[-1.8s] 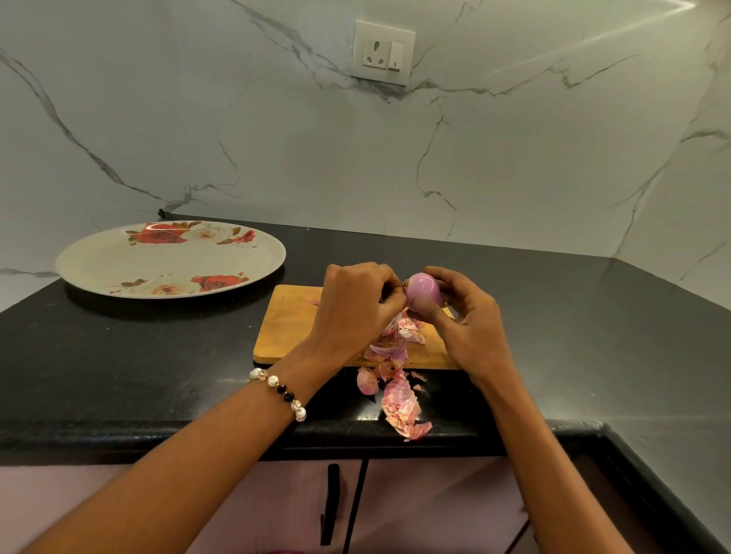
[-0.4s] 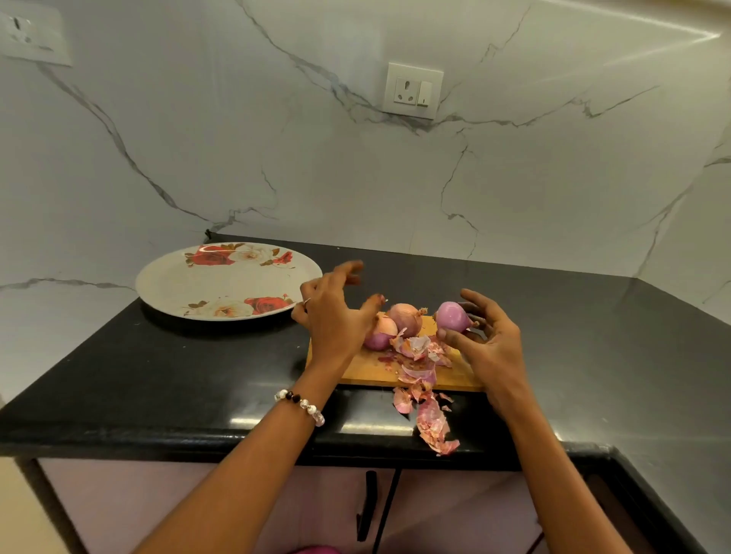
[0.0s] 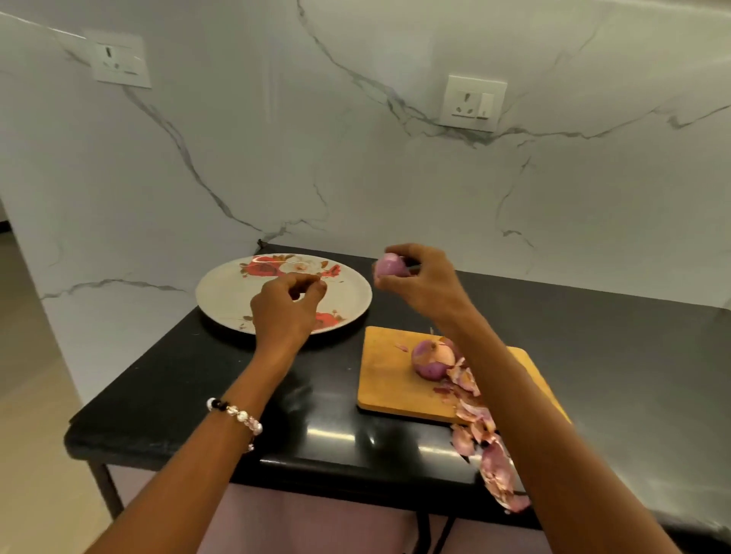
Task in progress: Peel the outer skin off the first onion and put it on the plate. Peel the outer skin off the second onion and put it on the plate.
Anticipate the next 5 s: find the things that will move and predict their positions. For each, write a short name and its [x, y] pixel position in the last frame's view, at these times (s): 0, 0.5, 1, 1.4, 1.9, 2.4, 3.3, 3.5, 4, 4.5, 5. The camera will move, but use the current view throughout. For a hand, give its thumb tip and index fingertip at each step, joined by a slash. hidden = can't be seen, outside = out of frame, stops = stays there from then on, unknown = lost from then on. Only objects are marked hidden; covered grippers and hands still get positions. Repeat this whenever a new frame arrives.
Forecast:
peeled purple onion: [391, 270] [332, 300] [323, 301] stops
pink onion with long stem: [461, 347] [461, 347] [461, 347] [462, 345] [474, 325] [465, 323] [454, 323] [454, 328] [452, 327] [452, 328] [453, 317]
large piece of onion peel: [500, 477] [500, 477] [500, 477] [500, 477] [500, 477] [500, 477] [500, 477] [500, 477] [492, 460] [496, 435] [496, 435]
left hand: [321, 278]/[315, 273] [288, 281]/[289, 274] [402, 293]/[402, 293] [454, 308]/[449, 316] [470, 329]/[467, 300] [465, 327]/[464, 303] [455, 319]/[454, 304] [456, 320]/[458, 307] [450, 320]/[452, 306] [451, 319]/[453, 306] [451, 313]/[450, 300]
right hand: [374, 282]/[385, 251] [318, 309]/[335, 282] [480, 328]/[474, 303] [464, 354]/[449, 327] [482, 318]/[476, 307] [466, 332]/[463, 305] [453, 337]/[464, 303] [488, 339]/[493, 306] [468, 451]/[471, 345] [488, 326]/[484, 311] [448, 333]/[448, 295]

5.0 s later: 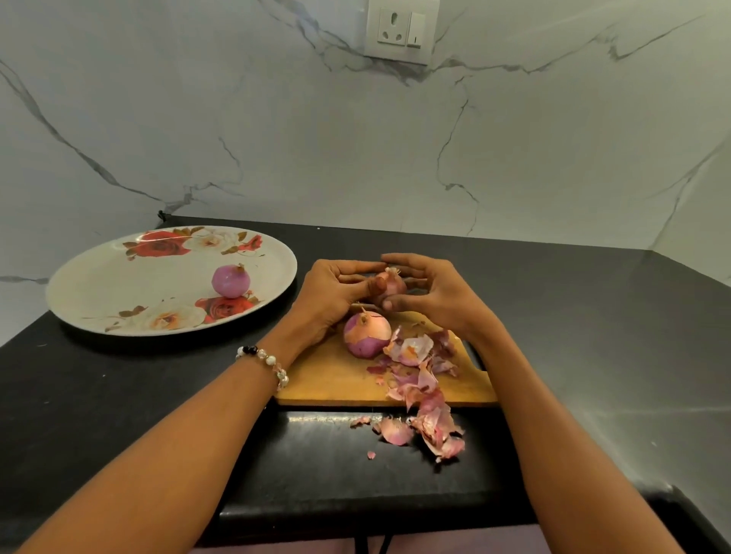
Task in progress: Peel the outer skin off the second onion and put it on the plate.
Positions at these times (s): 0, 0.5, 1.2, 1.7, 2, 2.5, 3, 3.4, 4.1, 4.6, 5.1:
pink onion with long stem: [388, 287] [388, 286] [385, 285] [393, 285] [392, 285] [391, 289] [392, 297] [394, 283] [395, 278] [408, 262] [393, 260]
left hand: [384, 283]/[384, 266] [372, 275]/[371, 262] [363, 265]/[368, 257] [378, 267]/[380, 254] [379, 268]/[379, 255] [368, 260]/[375, 257] [350, 243]/[355, 244] [345, 242]/[352, 242] [376, 270]/[374, 260] [371, 269]/[369, 268] [379, 254]/[375, 238]
right hand: [383, 306]/[382, 261] [379, 297]/[384, 266] [384, 284]/[381, 267] [393, 273]/[380, 264] [390, 274]/[380, 262] [396, 273]/[377, 271] [388, 279]/[375, 281] [388, 287]/[384, 264] [391, 280]/[385, 264] [417, 246]/[400, 255] [396, 276]/[388, 245]

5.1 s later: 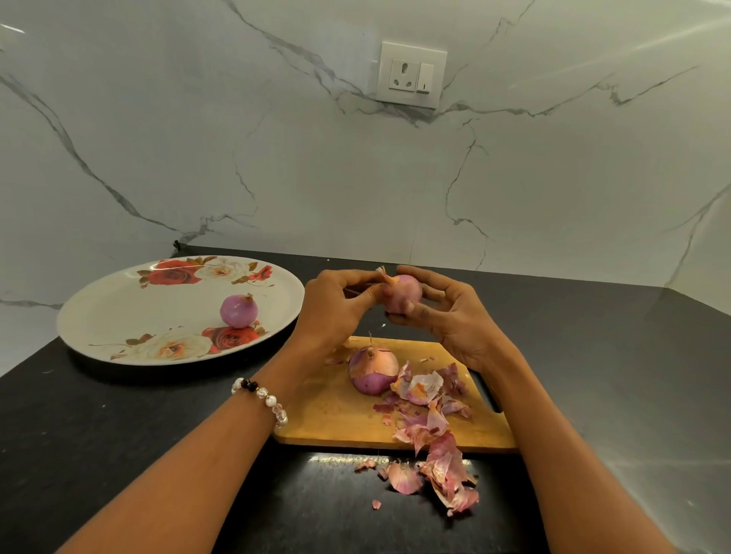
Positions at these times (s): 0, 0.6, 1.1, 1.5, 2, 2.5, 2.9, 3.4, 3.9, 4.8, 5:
left hand: [388, 287]/[384, 271] [379, 290]/[371, 263] [383, 304]/[385, 292] [372, 302]/[377, 288] [379, 296]/[378, 291] [366, 294]/[367, 277] [390, 294]/[386, 278] [374, 300]/[378, 287] [382, 298]/[380, 292] [364, 284]/[366, 280] [384, 282]/[384, 279]
right hand: [404, 310]/[397, 278] [396, 319]/[396, 279] [396, 322]/[400, 276] [394, 322]/[399, 275] [392, 321]/[399, 276] [418, 285]/[408, 265] [406, 300]/[401, 274] [404, 303]/[394, 282] [393, 312]/[399, 278] [426, 284]/[411, 268] [421, 288]/[404, 275]

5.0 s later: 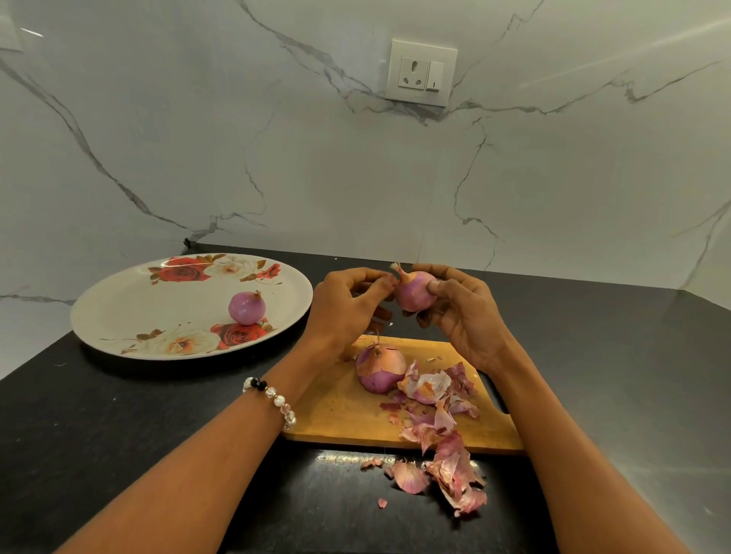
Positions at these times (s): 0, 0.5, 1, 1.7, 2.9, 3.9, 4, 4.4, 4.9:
pink onion with long stem: [416, 291] [410, 300] [414, 295] [424, 298] [429, 299] [404, 299] stops
left hand: [391, 280]/[392, 277] [391, 305]/[395, 293] [393, 283]/[394, 289] [402, 286]/[398, 281] [374, 278]/[372, 275] [392, 297]/[398, 267] [385, 296]/[400, 269] [392, 288]/[389, 277] [401, 295]/[397, 281]
right hand: [429, 286]/[412, 274] [422, 292]/[404, 278] [425, 290]/[410, 279] [442, 287]/[412, 279] [449, 289]/[414, 283] [417, 286]/[406, 271] [420, 289]/[404, 278] [415, 291]/[400, 281] [416, 294]/[401, 276]

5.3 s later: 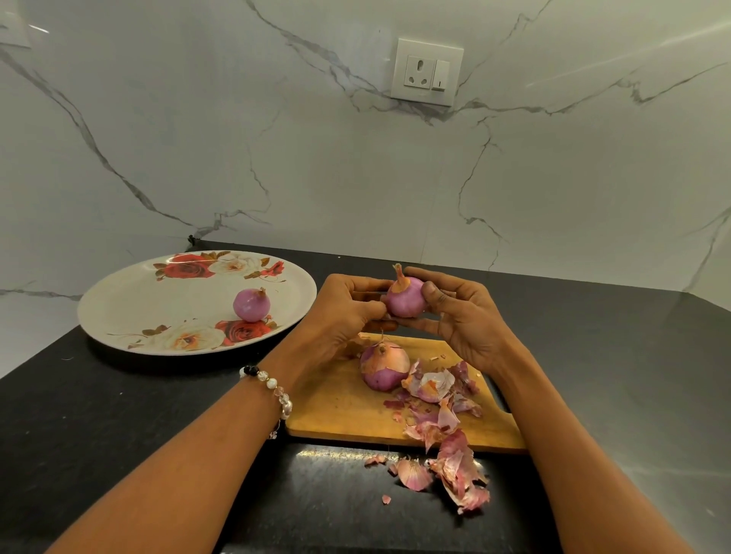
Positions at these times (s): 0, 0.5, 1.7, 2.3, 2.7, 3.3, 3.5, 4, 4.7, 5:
pink onion with long stem: [405, 297] [410, 295] [413, 306] [417, 302] [413, 304] [415, 312] stops
left hand: [389, 309]/[395, 287] [400, 294]/[393, 286] [407, 303]/[404, 291] [388, 294]/[396, 290] [386, 302]/[387, 293] [398, 308]/[398, 304] [394, 310]/[394, 303] [408, 315]/[406, 296] [397, 315]/[403, 307] [405, 305]/[408, 307]
right hand: [423, 292]/[405, 278] [425, 288]/[410, 277] [429, 287]/[407, 286] [435, 283]/[414, 284] [422, 288]/[407, 285] [424, 291]/[406, 289] [423, 289]/[406, 288] [424, 286]/[408, 292] [422, 285]/[404, 299] [427, 282]/[410, 296]

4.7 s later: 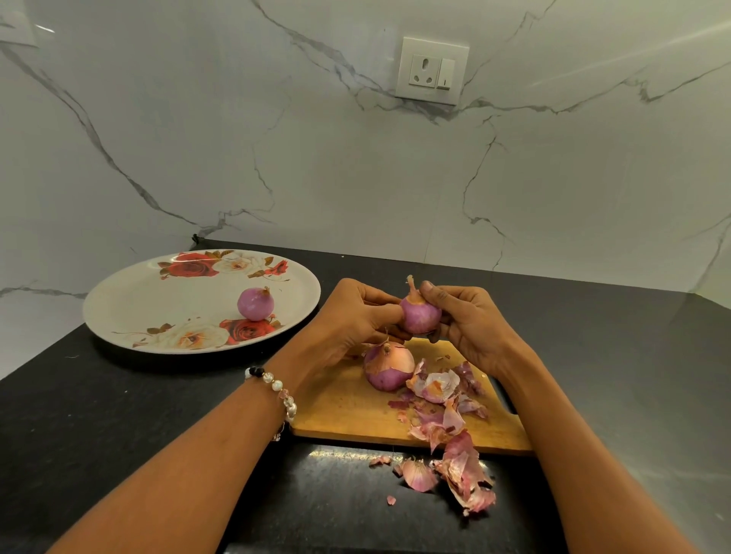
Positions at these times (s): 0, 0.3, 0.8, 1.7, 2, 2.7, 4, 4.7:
pink onion with long stem: [419, 313] [423, 309] [423, 305] [430, 307] [433, 308] [426, 311] [441, 310] [444, 309]
left hand: [402, 315]/[408, 307] [410, 304]/[413, 307] [395, 304]/[404, 299] [399, 298]/[396, 302] [390, 303]/[392, 285] [395, 309]/[406, 304] [416, 295]/[413, 286] [388, 277]/[380, 274]
right hand: [427, 285]/[409, 299] [432, 282]/[415, 296] [432, 281]/[416, 292] [436, 280]/[422, 293] [438, 281]/[422, 295] [431, 284]/[416, 298] [443, 277]/[422, 279] [451, 272]/[430, 273]

